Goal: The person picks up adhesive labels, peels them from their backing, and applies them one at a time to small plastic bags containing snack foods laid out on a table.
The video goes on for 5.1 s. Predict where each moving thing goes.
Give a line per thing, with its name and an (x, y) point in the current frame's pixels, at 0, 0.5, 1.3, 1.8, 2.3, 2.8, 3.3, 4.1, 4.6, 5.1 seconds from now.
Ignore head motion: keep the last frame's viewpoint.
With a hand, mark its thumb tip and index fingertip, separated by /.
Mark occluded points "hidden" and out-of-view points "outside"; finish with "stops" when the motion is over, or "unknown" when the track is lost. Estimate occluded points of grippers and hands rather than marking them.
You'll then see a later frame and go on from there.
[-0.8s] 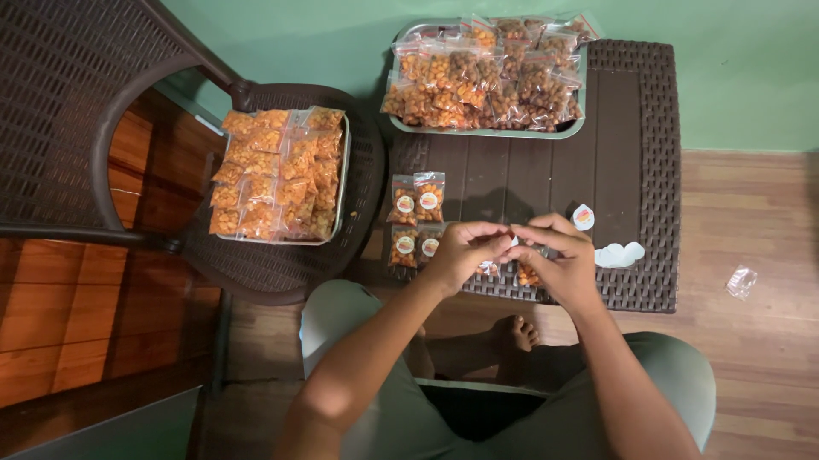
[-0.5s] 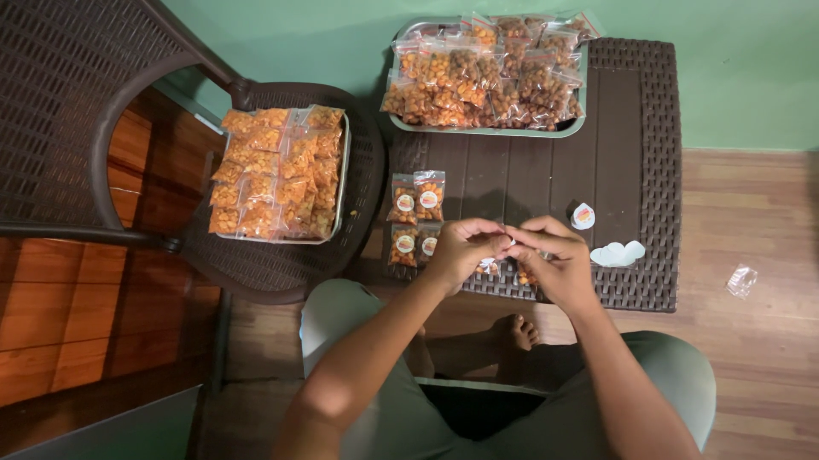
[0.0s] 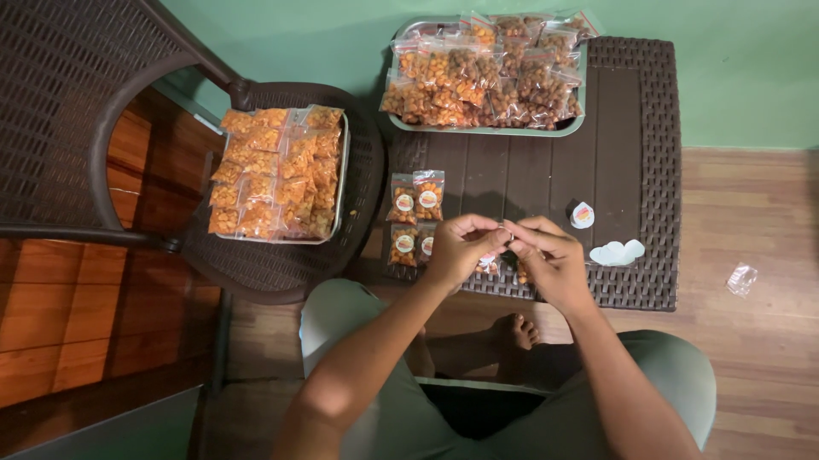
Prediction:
right hand: (510, 239)/(508, 221) (510, 237)/(510, 226) (513, 239)/(507, 231) (512, 241)/(511, 236) (513, 241)/(511, 237) (512, 241)/(509, 238) (512, 242)/(508, 237) (512, 242)/(509, 236) (512, 242)/(509, 239) (511, 242)/(508, 243)

